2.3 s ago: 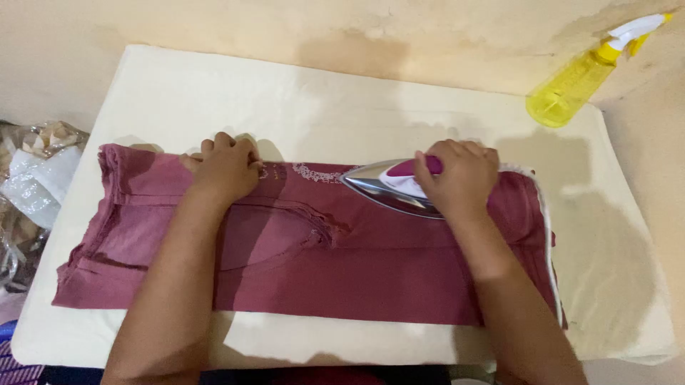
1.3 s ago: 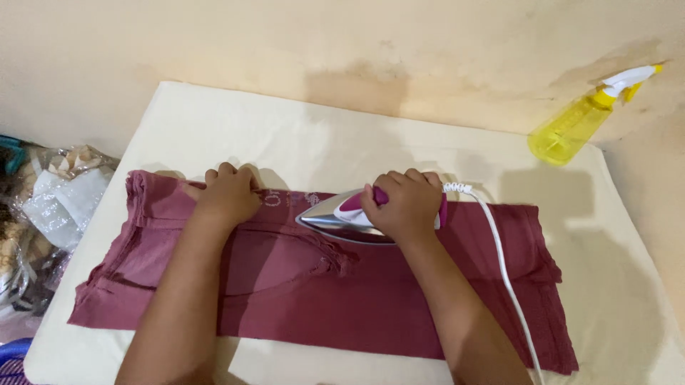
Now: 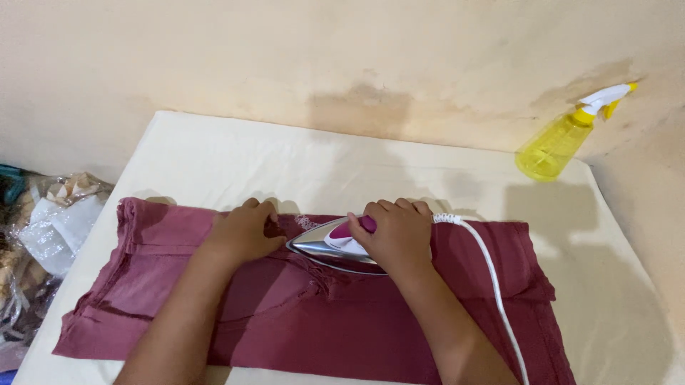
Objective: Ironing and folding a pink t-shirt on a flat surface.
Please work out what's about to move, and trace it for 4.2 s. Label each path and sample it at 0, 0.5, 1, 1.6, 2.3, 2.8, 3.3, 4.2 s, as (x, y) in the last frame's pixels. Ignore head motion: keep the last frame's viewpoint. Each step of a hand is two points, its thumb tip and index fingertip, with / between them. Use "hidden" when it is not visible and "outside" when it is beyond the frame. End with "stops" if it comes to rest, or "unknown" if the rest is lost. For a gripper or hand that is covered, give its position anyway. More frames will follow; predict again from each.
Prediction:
white and magenta iron: (359, 244) (359, 242) (410, 245) (490, 243) (493, 241) (491, 236) (487, 238) (547, 251)
pink printed t-shirt: (316, 294) (314, 290) (320, 289) (318, 283) (320, 281) (319, 277) (320, 275) (327, 272)
right hand: (353, 216)/(369, 223) (344, 234)/(367, 220) (392, 229)/(408, 224) (469, 222)/(468, 220) (466, 230)/(473, 221) (468, 224)/(472, 212) (470, 216)/(473, 209) (523, 213)/(541, 230)

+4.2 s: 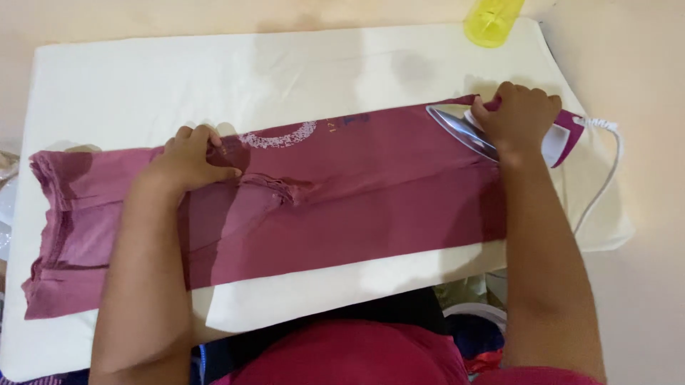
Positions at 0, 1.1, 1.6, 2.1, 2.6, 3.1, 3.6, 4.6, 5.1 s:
white and magenta iron: (503, 130) (467, 124) (442, 127) (352, 154) (478, 137) (508, 130) (505, 128) (304, 156) (298, 154)
pink printed t-shirt: (291, 201) (284, 204) (282, 201) (280, 203) (279, 204) (276, 208) (275, 207) (280, 207) (282, 206)
left hand: (235, 175)/(219, 153) (238, 176)/(215, 150) (237, 178)/(214, 150) (239, 175)/(213, 151) (236, 178)/(210, 151) (229, 182)/(211, 155) (229, 182)/(213, 159) (237, 183)/(215, 156) (184, 152)/(177, 146)
right hand: (477, 97)/(496, 111) (457, 96)/(461, 101) (430, 106)/(437, 108) (322, 142)/(334, 137) (458, 107)/(470, 118) (488, 83)/(507, 93) (488, 106)/(514, 101) (278, 144)/(292, 127) (269, 139)/(286, 123)

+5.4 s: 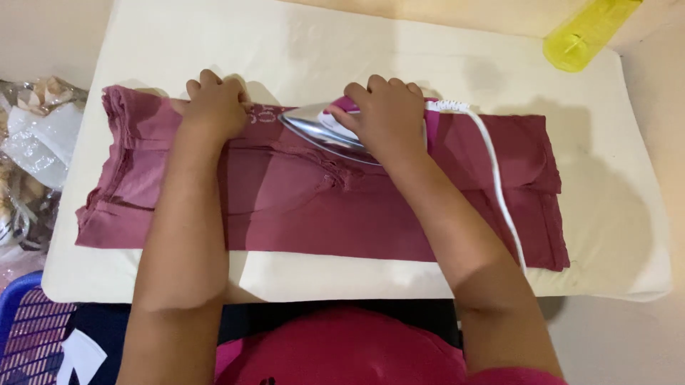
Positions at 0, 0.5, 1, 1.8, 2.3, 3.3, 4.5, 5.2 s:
white and magenta iron: (359, 129) (403, 130) (613, 134) (671, 130) stops
pink printed t-shirt: (325, 184) (329, 182) (319, 181) (314, 182) (327, 173) (341, 165) (300, 156) (307, 151)
left hand: (246, 107)/(242, 106) (239, 111)/(245, 109) (230, 115)/(237, 109) (237, 104)/(229, 101) (370, 131)/(371, 113) (515, 99)/(517, 87) (434, 94)/(453, 72) (470, 113)/(467, 86)
right hand: (333, 107)/(351, 97) (375, 113)/(403, 101) (629, 100)/(639, 115) outside (537, 234)/(565, 230) (530, 240)/(539, 243) (462, 254)/(462, 240) (482, 251)/(495, 235)

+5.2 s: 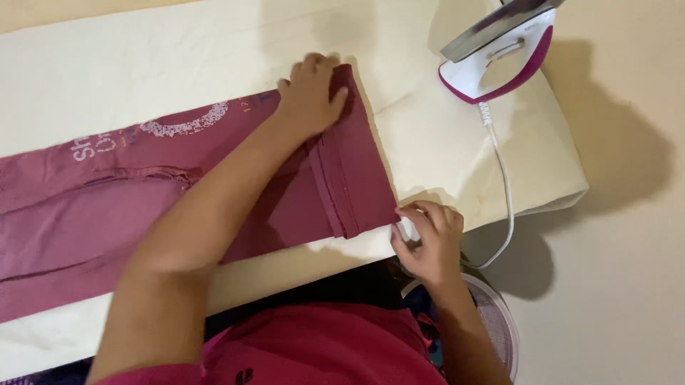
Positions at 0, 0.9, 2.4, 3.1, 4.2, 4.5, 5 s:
white and magenta iron: (501, 53) (501, 53) (351, 75) (394, 211) (391, 212) (393, 182) (327, 159)
pink printed t-shirt: (182, 184) (195, 182) (173, 197) (167, 206) (181, 200) (178, 207) (174, 218)
left hand: (345, 93)/(334, 66) (362, 270)/(381, 249) (358, 271)/(371, 236) (342, 276)/(353, 270) (327, 155)/(331, 134) (313, 148)/(323, 131) (206, 159)/(211, 139)
right hand: (393, 228)/(397, 209) (501, 95)/(554, 76) (325, 65)/(368, 48) (390, 224)/(398, 204) (390, 229)/(413, 204) (383, 168)/(420, 155) (324, 158)/(353, 130)

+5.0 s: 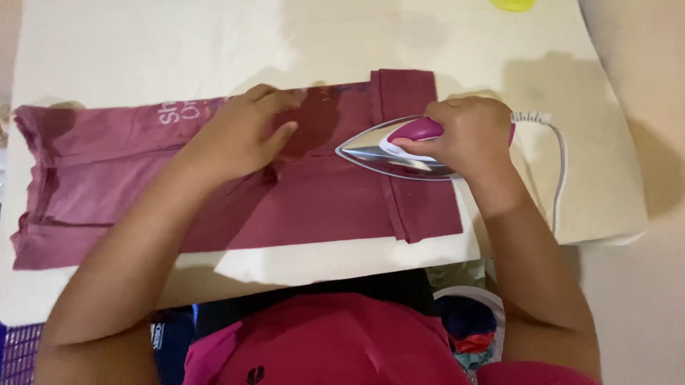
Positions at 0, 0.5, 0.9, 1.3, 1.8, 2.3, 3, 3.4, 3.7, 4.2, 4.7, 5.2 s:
white and magenta iron: (420, 144) (351, 141) (321, 130) (299, 121) (296, 116) (451, 58) (554, 95) (549, 89) stops
pink printed t-shirt: (244, 173) (237, 167) (246, 165) (252, 167) (263, 168) (262, 168) (248, 164) (260, 165) (263, 150) (281, 152) (288, 151) (291, 151)
left hand: (293, 123)/(298, 105) (226, 116)/(222, 103) (221, 120)/(218, 108) (200, 124)/(188, 103) (154, 123)/(137, 105) (151, 117)/(135, 108) (138, 114)/(116, 109) outside (42, 82)/(1, 64) (61, 81)/(57, 75) (84, 75)/(67, 82) (81, 106)/(107, 83)
right hand: (397, 144)/(431, 123) (321, 143)/(356, 119) (294, 125)/(331, 108) (272, 108)/(312, 97) (270, 103)/(314, 96) (486, 26)/(485, 15) (609, 119)/(576, 95) (612, 158)/(604, 160) (216, 244)/(186, 197) (142, 222)/(107, 203) (117, 233)/(108, 209) (123, 218)/(105, 205)

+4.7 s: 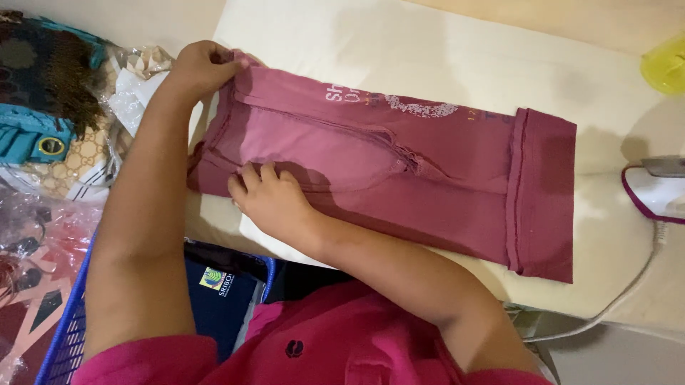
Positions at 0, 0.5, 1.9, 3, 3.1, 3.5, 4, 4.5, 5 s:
pink printed t-shirt: (387, 164) (390, 165) (443, 175) (450, 165) (480, 149) (449, 122) (412, 134) (412, 143) (408, 148)
left hand: (247, 63)/(231, 65) (241, 87)/(266, 72) (514, 111)/(517, 95) (529, 90)/(514, 79) (523, 68)/(507, 60) outside (360, 46)/(352, 41) (367, 44)/(359, 38) (362, 32)/(361, 27)
right hand: (236, 200)/(236, 178) (241, 188)/(230, 174) (549, 238)/(542, 238) (575, 242)/(587, 243) (663, 203)/outside outside (504, 62)/(516, 49) (495, 58)/(501, 54) (497, 64)/(501, 67)

